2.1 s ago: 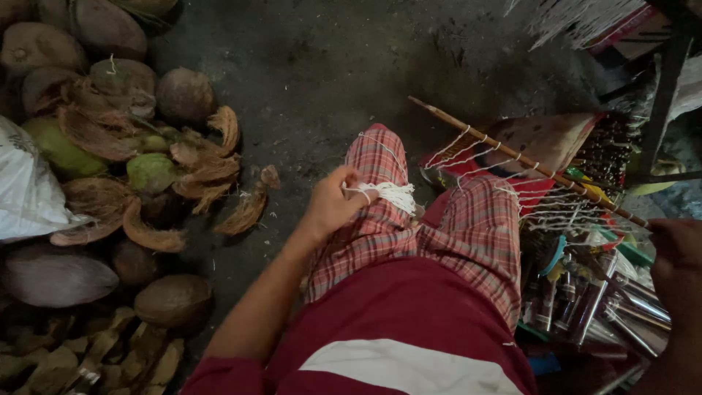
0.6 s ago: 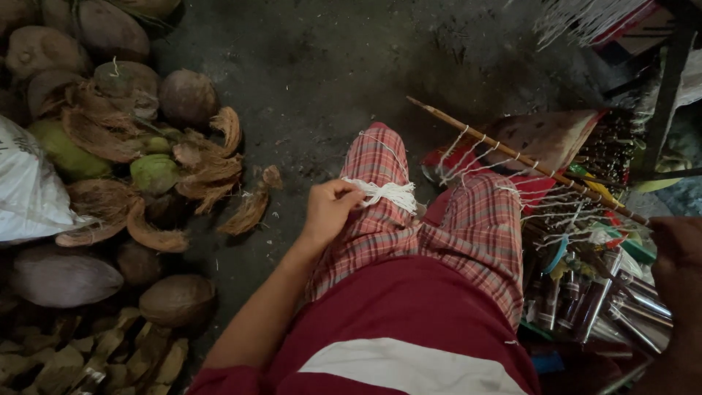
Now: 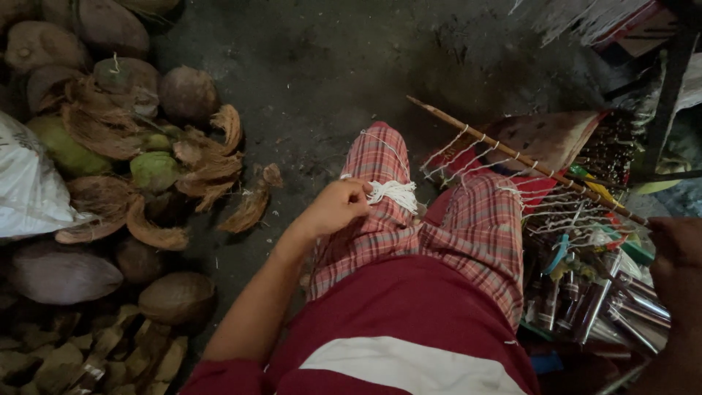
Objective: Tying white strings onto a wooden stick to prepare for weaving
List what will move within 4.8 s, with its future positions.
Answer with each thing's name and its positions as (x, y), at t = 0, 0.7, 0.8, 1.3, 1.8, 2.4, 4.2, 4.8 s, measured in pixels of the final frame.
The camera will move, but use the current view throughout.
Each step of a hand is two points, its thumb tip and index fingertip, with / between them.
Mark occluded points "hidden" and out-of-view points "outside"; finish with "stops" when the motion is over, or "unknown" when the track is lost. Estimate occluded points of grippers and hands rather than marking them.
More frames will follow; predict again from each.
wooden stick with spaced tied strings: (532, 163) (509, 186) (508, 186) (509, 186) (510, 190) (517, 178) outside outside
left hand: (370, 208)/(363, 213) (367, 164)/(368, 159) (361, 159)/(364, 153) (362, 148)/(363, 146) (366, 154)/(371, 147) (417, 148)/(422, 138) (415, 165)/(420, 159) (410, 175)/(410, 175)
right hand: (666, 241)/(652, 221) (645, 234)/(636, 226) (648, 244)/(636, 225) (646, 237)/(640, 223) (644, 238)/(640, 224) (666, 257)/(638, 224) outside outside

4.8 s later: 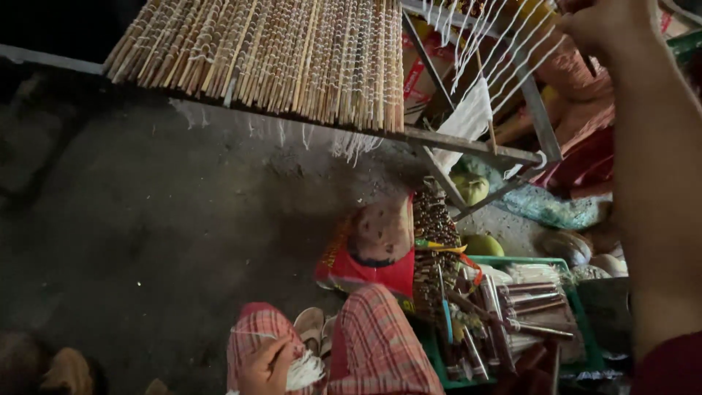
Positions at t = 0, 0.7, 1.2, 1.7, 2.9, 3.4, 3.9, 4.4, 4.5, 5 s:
wooden stick with spaced tied strings: (537, 11) (426, 72) (409, 83) hidden hidden hidden hidden hidden hidden hidden
small bundle of white strings: (305, 371) (305, 371) (305, 371) (305, 371) (292, 379) outside outside outside outside (266, 385)
plain thin wooden stick: hidden hidden hidden hidden hidden (563, 268) outside (454, 331) (370, 291) (346, 370)
left hand: (289, 345)/(291, 340) (294, 378)/(298, 357) (295, 372)/(297, 355) (289, 349)/(294, 349) (297, 381)/(294, 364) (345, 384)/(343, 361) outside outside outside outside/(216, 376)
right hand: (556, 25)/(575, 15) (432, 111)/(436, 108) (411, 113)/(413, 109) (445, 138)/(444, 124) (425, 269)/(425, 269) (674, 297)/(681, 281) unknown

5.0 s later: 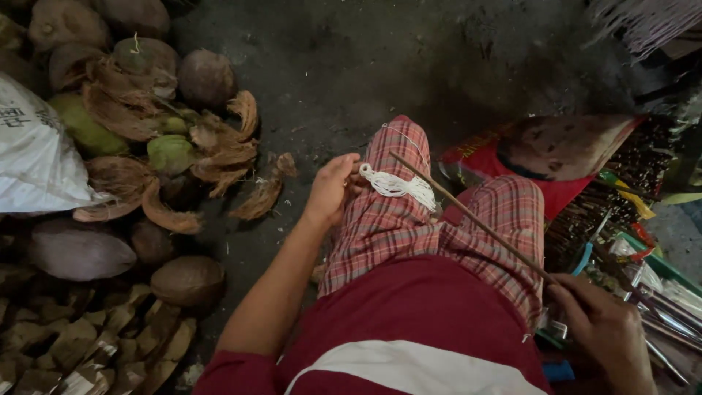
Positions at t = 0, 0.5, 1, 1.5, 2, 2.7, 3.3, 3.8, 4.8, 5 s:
small bundle of white strings: (397, 185) (401, 188) (404, 187) (400, 180) (396, 193) (391, 175) (384, 187) (379, 192) (382, 193) (385, 193)
plain thin wooden stick: (474, 218) (456, 230) (462, 229) (467, 228) (429, 198) (465, 172) (472, 189) (456, 212) (450, 224) (449, 227)
left hand: (349, 158)/(360, 156) (352, 165)/(361, 156) (370, 177)/(373, 159) (362, 161)/(378, 154) (403, 187)/(408, 186) (346, 218)/(363, 207) (345, 180)/(357, 186) (346, 179)/(362, 168) (353, 184)/(362, 159) (355, 186)/(364, 163)
right hand: (554, 293)/(551, 276) (542, 299)/(540, 279) (535, 289)/(538, 277) (537, 294)/(530, 282) (516, 271)/(505, 255) (539, 263)/(535, 252) (542, 273)/(536, 265) (541, 287)/(533, 275) (536, 289)/(525, 276) (535, 293)/(524, 280)

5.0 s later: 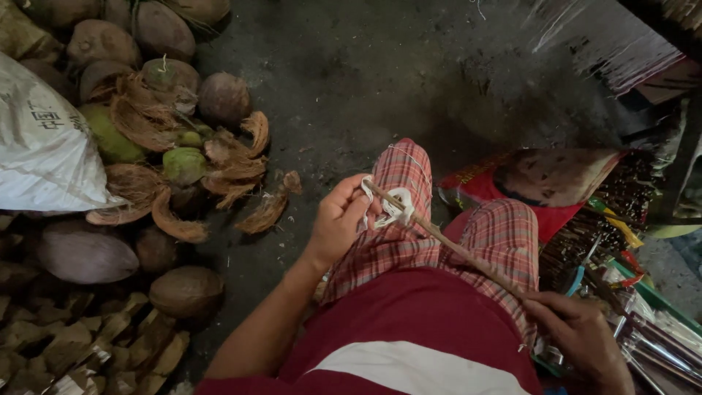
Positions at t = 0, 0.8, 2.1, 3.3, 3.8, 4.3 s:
small bundle of white strings: (392, 206) (395, 215) (433, 184) (467, 199) (530, 201) (468, 256)
plain thin wooden stick: (450, 242) (448, 245) (486, 205) (473, 95) (390, 119) (412, 187)
left hand: (366, 196)/(375, 176) (373, 194)/(379, 167) (373, 203)/(378, 188) (407, 220)/(416, 221) (415, 221)/(423, 208) (456, 249)/(461, 253)
right hand: (531, 307)/(521, 295) (516, 313)/(508, 301) (553, 296)/(556, 286) (548, 265)/(543, 251) (527, 288)/(522, 268) (476, 261)/(467, 261)

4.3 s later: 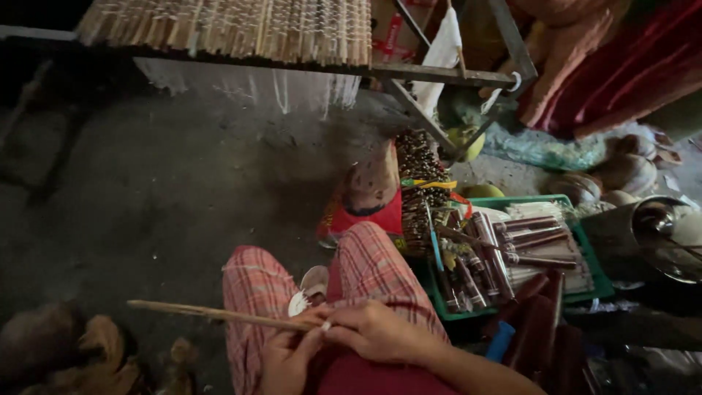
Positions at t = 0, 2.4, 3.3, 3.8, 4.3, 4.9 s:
small bundle of white strings: (327, 327) (359, 220) (350, 259) (360, 261) (378, 266) (368, 287)
plain thin wooden stick: (236, 316) (294, 132) (306, 176) (320, 188) (339, 202) (311, 290)
wooden stick with thick white string fringe: (446, 46) (317, 238) (297, 291) (295, 303) (307, 319) (351, 364)
left hand: (318, 326)/(325, 325) (323, 328)/(265, 286) (263, 296)/(257, 277) (215, 298)/(192, 284) (91, 332)/(97, 316) (124, 309)/(140, 300)
right hand: (328, 333)/(327, 334) (396, 264)/(391, 253) (402, 297)/(391, 290) (415, 305)/(405, 294) (427, 303)/(418, 297) (419, 327)/(398, 320)

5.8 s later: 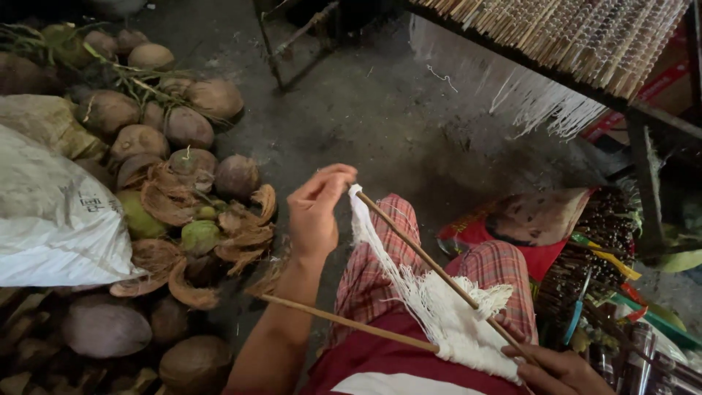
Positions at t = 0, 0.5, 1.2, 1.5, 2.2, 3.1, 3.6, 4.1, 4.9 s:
small bundle of white strings: (490, 298) (493, 298) (477, 283) (492, 302) (516, 239) (508, 103) hidden hidden (559, 267)
plain thin wooden stick: (441, 272) (440, 264) (443, 223) (425, 216) (519, 193) (512, 89) hidden hidden (562, 260)
wooden stick with thick white string fringe: (437, 345) (436, 341) (432, 313) (424, 315) (472, 227) (493, 103) hidden hidden outside
left hand: (340, 182)/(350, 178) (382, 207)/(389, 202) (455, 283)/(464, 272) (474, 308)/(487, 298) (364, 251)/(366, 251) unknown
right hand: (520, 367)/(500, 348) (520, 359)/(502, 348) (514, 332)/(502, 325) (505, 327)/(491, 309) (521, 256)/(511, 257) (498, 118)/(503, 110) unknown

